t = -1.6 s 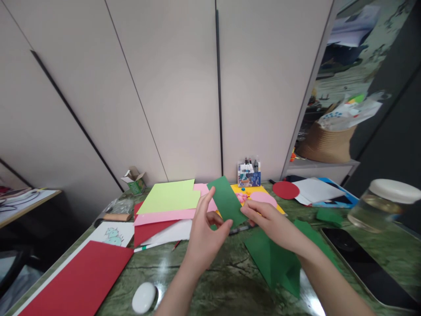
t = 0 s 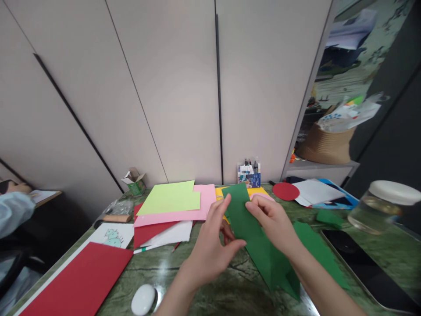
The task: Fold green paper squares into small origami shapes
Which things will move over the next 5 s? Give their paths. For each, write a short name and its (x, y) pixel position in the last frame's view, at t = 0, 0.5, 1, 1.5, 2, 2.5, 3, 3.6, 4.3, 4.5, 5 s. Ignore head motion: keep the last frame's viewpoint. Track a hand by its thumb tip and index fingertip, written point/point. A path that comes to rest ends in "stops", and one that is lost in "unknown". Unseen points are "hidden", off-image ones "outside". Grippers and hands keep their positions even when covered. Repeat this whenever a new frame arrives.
green origami paper square: (238, 207) (235, 207) (236, 207) (233, 231) (239, 245) (241, 243) (241, 240) (240, 241) (235, 222) (236, 223) (232, 209)
left hand: (241, 241)/(231, 197) (237, 236)/(223, 194) (237, 233)/(221, 192) (226, 217)/(207, 186) (235, 230)/(237, 229) (235, 230)/(238, 221) (232, 232)/(236, 222) (231, 230)/(236, 223) (221, 213)/(221, 216) (221, 214)/(222, 217) (219, 211)/(216, 210)
right hand: (248, 201)/(261, 218) (241, 211)/(260, 222) (242, 214)/(266, 225) (247, 238)/(273, 239) (251, 247)/(257, 250) (239, 229)/(243, 238) (242, 229)/(245, 239) (244, 229)/(248, 237) (250, 213)/(244, 212) (250, 213)/(244, 211) (246, 215)/(242, 196)

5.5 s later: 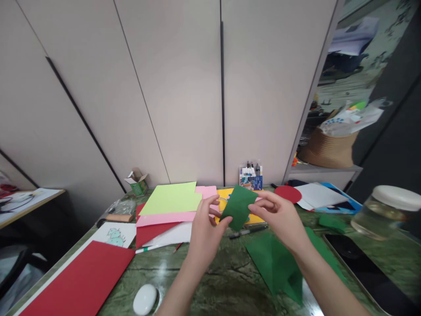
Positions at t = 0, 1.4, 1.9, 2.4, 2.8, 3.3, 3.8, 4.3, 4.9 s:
green origami paper square: (238, 207) (237, 213) (243, 228) (245, 231) (248, 230) (248, 230) (243, 214) (239, 212) (235, 224)
left hand: (227, 217)/(221, 199) (225, 213)/(228, 207) (217, 222)/(231, 223) (230, 221)/(230, 217) (227, 218)/(229, 220) (227, 222)/(229, 221) (223, 222)/(227, 223) (228, 226)/(232, 227) (230, 227)/(234, 230)
right hand: (250, 205)/(253, 199) (250, 214)/(249, 212) (259, 215)/(251, 213) (255, 217)/(246, 216) (255, 220)/(246, 221) (258, 220)/(246, 223) (265, 223)/(252, 220) (247, 225)/(239, 224) (248, 228)/(238, 227)

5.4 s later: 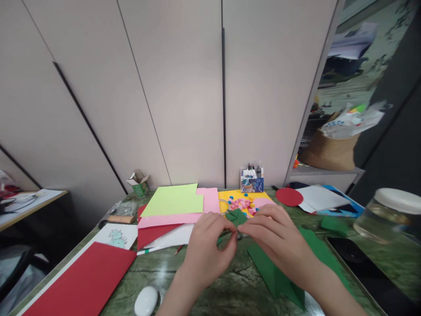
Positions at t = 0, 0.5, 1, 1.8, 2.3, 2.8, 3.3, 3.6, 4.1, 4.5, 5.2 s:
green origami paper square: (237, 230) (239, 231) (248, 237) (249, 240) (249, 239) (246, 236) (243, 234) (245, 229) (241, 222) stops
left hand: (230, 233)/(235, 236) (230, 233)/(235, 235) (234, 233)/(237, 235) (235, 229)/(238, 231) (236, 230)/(237, 226) (236, 231)/(237, 228) (230, 224)/(229, 224) (235, 227)/(230, 210) (234, 224)/(230, 213) (230, 218)/(226, 213) (228, 217)/(224, 212)
right hand: (249, 233)/(239, 231) (251, 233)/(241, 232) (253, 231)/(247, 231) (251, 229)/(246, 227) (250, 228)/(246, 225) (251, 230)/(244, 227) (247, 231)/(241, 205) (246, 223)/(242, 211) (245, 224)/(241, 203) (247, 226)/(245, 205) (248, 232)/(245, 220)

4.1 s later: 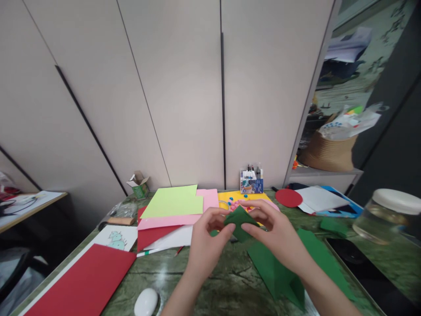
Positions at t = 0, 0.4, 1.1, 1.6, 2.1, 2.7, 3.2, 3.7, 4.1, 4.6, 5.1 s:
green origami paper square: (239, 223) (238, 221) (236, 223) (236, 224) (239, 225) (241, 231) (242, 231) (239, 228) (239, 222) (237, 220) (235, 218)
left hand: (233, 224)/(229, 214) (229, 219)/(225, 214) (227, 218)/(223, 213) (226, 216)/(225, 212) (230, 223)/(230, 218) (236, 228)/(235, 218) (234, 226)/(234, 217) (229, 220)/(234, 217) (234, 225)/(236, 214) (232, 220)/(233, 211) (230, 219)/(228, 209)
right hand: (244, 225)/(240, 204) (245, 227)/(243, 206) (246, 233)/(244, 221) (250, 230)/(247, 229) (247, 227)/(241, 207) (242, 224)/(239, 216) (240, 227)/(237, 217) (239, 226)/(235, 210) (240, 220)/(235, 205) (241, 216)/(239, 203) (242, 219)/(239, 202)

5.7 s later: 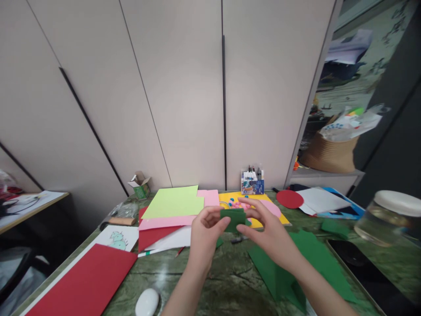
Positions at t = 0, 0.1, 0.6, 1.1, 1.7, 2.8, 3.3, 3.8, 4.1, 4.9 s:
green origami paper square: (233, 220) (237, 222) (240, 226) (240, 229) (242, 233) (243, 232) (233, 227) (233, 226) (231, 220) (239, 231)
left hand: (229, 218)/(224, 210) (233, 221)/(227, 214) (235, 225)/(229, 215) (236, 227)/(232, 218) (238, 231)/(235, 213) (238, 233)/(238, 218) (235, 226)/(229, 208) (236, 228)/(230, 210) (229, 222)/(221, 206) (231, 235)/(230, 217)
right hand: (240, 224)/(239, 202) (241, 222)/(239, 209) (241, 222)/(242, 222) (241, 225)/(242, 228) (239, 224)/(239, 228) (244, 215)/(247, 226) (243, 219)/(247, 226) (241, 221)/(244, 228) (242, 221)/(245, 224) (241, 227)/(236, 228)

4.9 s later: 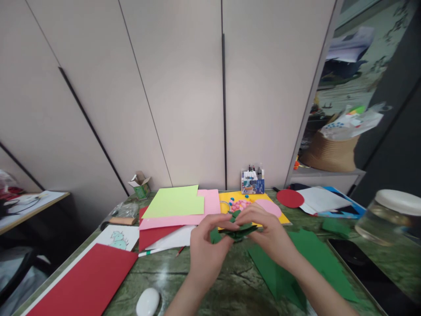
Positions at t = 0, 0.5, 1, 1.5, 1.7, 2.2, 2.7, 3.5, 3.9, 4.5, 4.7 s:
green origami paper square: (239, 231) (235, 231) (233, 229) (231, 229) (229, 227) (230, 227) (233, 229) (237, 225) (241, 220) (243, 223) (245, 224)
left hand: (231, 235)/(230, 217) (234, 229)/(232, 222) (230, 224)/(226, 217) (227, 218)/(224, 212) (225, 216)/(221, 211) (226, 215)/(221, 212) (227, 215)/(223, 211) (232, 219)/(229, 209) (242, 235)/(239, 218) (233, 230)/(235, 235) (234, 232)/(233, 238)
right hand: (242, 227)/(236, 228) (230, 238)/(226, 234) (230, 245)/(225, 232) (230, 241)/(227, 233) (230, 234)/(227, 234) (231, 230)/(227, 229) (233, 230)/(228, 230) (235, 221)/(238, 226) (242, 217)/(241, 218) (235, 229)/(238, 225) (236, 229)/(241, 227)

